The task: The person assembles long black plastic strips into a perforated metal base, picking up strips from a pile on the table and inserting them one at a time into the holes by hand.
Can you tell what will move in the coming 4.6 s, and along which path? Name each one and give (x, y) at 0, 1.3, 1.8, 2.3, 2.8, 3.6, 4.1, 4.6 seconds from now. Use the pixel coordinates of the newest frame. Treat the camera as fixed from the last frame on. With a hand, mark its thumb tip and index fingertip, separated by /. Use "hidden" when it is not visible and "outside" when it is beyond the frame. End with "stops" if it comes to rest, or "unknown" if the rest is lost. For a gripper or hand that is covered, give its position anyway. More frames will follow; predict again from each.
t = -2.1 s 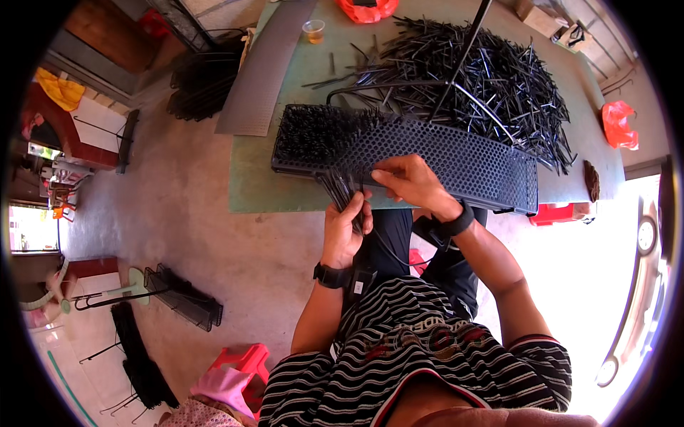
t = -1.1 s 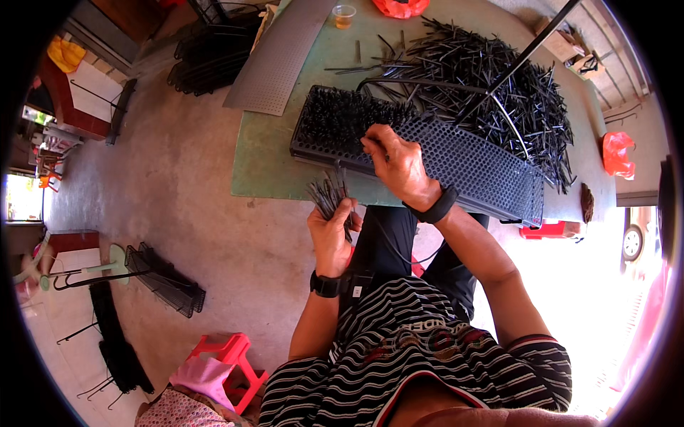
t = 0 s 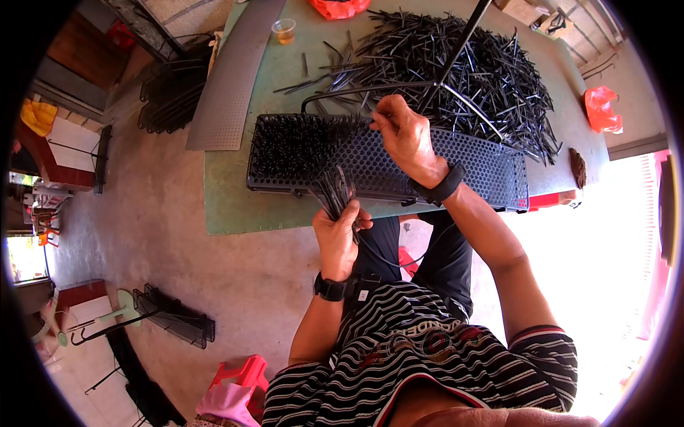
bundle of black plastic strips: (337, 196) (342, 199) (352, 198) (352, 202) (347, 201) stops
black plastic strip: hidden hidden (381, 177) (408, 118) (394, 117) hidden hidden hidden
black plastic strip: hidden hidden hidden hidden hidden (374, 179) (384, 122) (378, 124)
left hand: (356, 200)/(355, 196) (362, 201)/(359, 198) (374, 199)/(369, 191) (374, 207)/(369, 197) (366, 204)/(363, 195) (370, 199)/(366, 192) (363, 202)/(361, 200) (359, 201)/(358, 198)
right hand: (378, 117)/(382, 111) (384, 122)/(382, 117) (383, 156)/(382, 159) (416, 108)/(414, 108) (404, 104)/(409, 98) (381, 160)/(382, 164) (395, 114)/(400, 105) (384, 128)/(390, 126)

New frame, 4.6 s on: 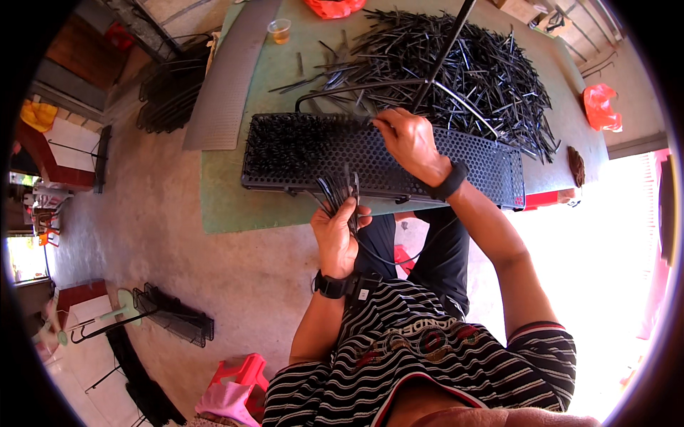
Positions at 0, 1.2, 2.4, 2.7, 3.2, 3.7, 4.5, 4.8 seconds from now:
right hand: (376, 126)/(382, 124) (398, 121)/(398, 113) (395, 146)/(391, 140) (398, 123)/(397, 114) (389, 128)/(387, 120) (381, 120)/(378, 113) (392, 120)/(394, 115) (366, 161)/(369, 158)

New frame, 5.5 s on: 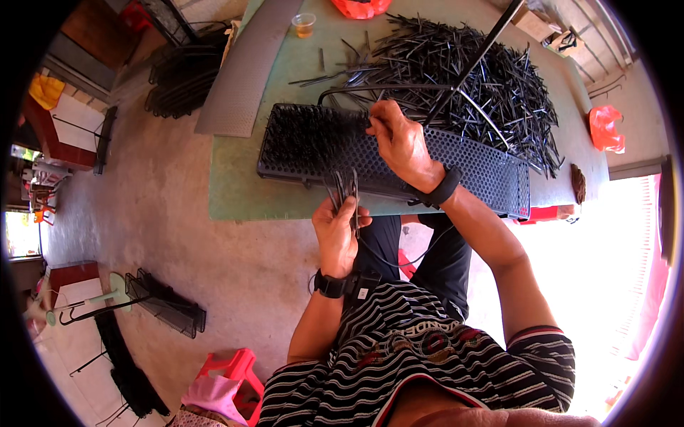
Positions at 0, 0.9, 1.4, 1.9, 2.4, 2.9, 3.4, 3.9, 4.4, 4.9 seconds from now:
bundle of black plastic strips: (343, 193) (353, 191) (345, 193) (337, 194) (353, 194) (346, 193) (355, 191) (351, 194) (359, 193) (379, 192)
black plastic strip: hidden (371, 195) (375, 148) (362, 130) hidden hidden hidden hidden hidden hidden
black plastic strip: hidden hidden hidden hidden (378, 172) (378, 122) hidden hidden hidden hidden
black plastic strip: hidden hidden hidden hidden hidden hidden (362, 179) (392, 122) hidden hidden
black plastic strip: hidden hidden hidden hidden hidden hidden hidden hidden (367, 178) (392, 188)
left hand: (350, 196)/(353, 199) (362, 193)/(364, 189) (353, 193)/(355, 190) (348, 197)/(348, 190) (364, 193)/(366, 190) (356, 195)/(358, 188) (366, 193)/(366, 189) (359, 193)/(362, 187) (370, 194)/(375, 190) (389, 199)/(394, 199)
right hand: (375, 122)/(376, 113) (375, 158)/(373, 157) (384, 139)/(381, 133) (370, 128)/(369, 121) (383, 149)/(380, 143) (387, 119)/(389, 112) (370, 173)/(374, 169) (404, 118)/(404, 108) (371, 194)/(375, 190) (393, 189)/(386, 185)

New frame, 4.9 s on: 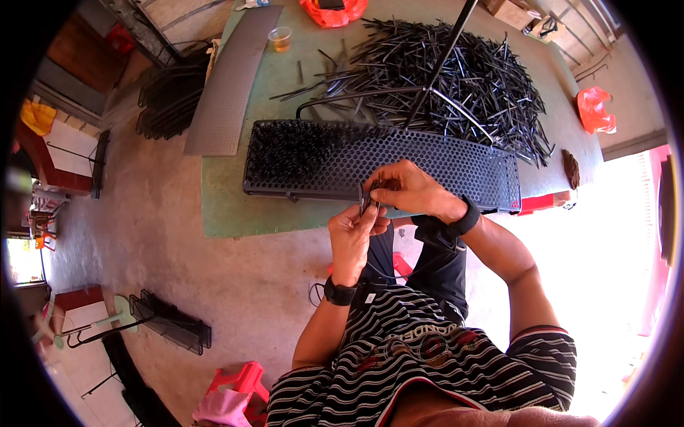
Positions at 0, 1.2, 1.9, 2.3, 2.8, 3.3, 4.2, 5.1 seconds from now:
black plastic strip: (375, 194) (400, 124) (397, 123) hidden hidden hidden hidden hidden
black plastic strip: hidden (356, 190) (354, 191) (354, 192) (356, 171) (338, 141) hidden hidden
left hand: (374, 206)/(379, 205) (367, 197)/(372, 195) (365, 199)/(371, 197) (364, 202)/(371, 199) (363, 202)/(364, 194) (367, 216)/(366, 205) (291, 419)/(246, 305) (557, 178)/(551, 172)
right hand: (376, 196)/(370, 191) (411, 127)/(411, 121) (404, 128)/(404, 122) (409, 129)/(411, 127) (362, 172)/(362, 168) (344, 140)/(344, 127) (642, 189)/(651, 176) (518, 149)/(537, 129)

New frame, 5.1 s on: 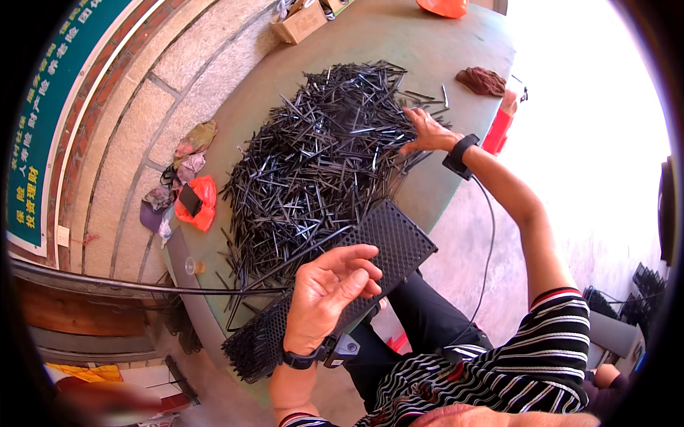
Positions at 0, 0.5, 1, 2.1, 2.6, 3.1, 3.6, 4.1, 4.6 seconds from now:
left hand: (366, 273)/(373, 251) (373, 251)/(381, 235) (368, 246)/(376, 231) (364, 253)/(372, 236) (364, 253)/(373, 238) (359, 253)/(368, 239) (351, 254)/(360, 239) (336, 259)/(344, 242) (198, 291)/(200, 236)
right hand: (406, 154)/(404, 109) (384, 150)/(388, 124) (384, 153)/(383, 130) (418, 124)/(400, 82) (427, 147)/(416, 92) (425, 144)/(414, 118) (426, 140)/(421, 125) (423, 130)/(423, 124) (419, 103)/(411, 98)

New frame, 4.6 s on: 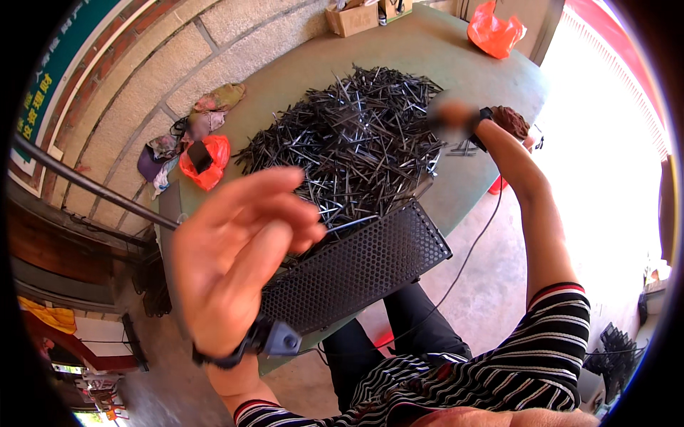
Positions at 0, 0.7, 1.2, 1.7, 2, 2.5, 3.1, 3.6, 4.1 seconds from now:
handful of black plastic strips: hidden (329, 117) (291, 139) (284, 147) (292, 151) (304, 162) (340, 184) (336, 179) (348, 148)
left hand: (281, 228)/(284, 169) (360, 102)/(357, 107) (291, 130)/(297, 132) (285, 132)/(286, 134) (293, 136)/(296, 137) (315, 148)/(320, 153) (353, 173)/(362, 175) (343, 159)/(346, 157) (369, 142)/(346, 130)
right hand: (450, 125)/(444, 118) (358, 127)/(361, 119) (342, 139)/(326, 117) (371, 135)/(377, 131) (380, 151)/(371, 140) (394, 211)/(394, 204) (321, 129)/(313, 142) (328, 128)/(326, 128) (374, 152)/(362, 155)

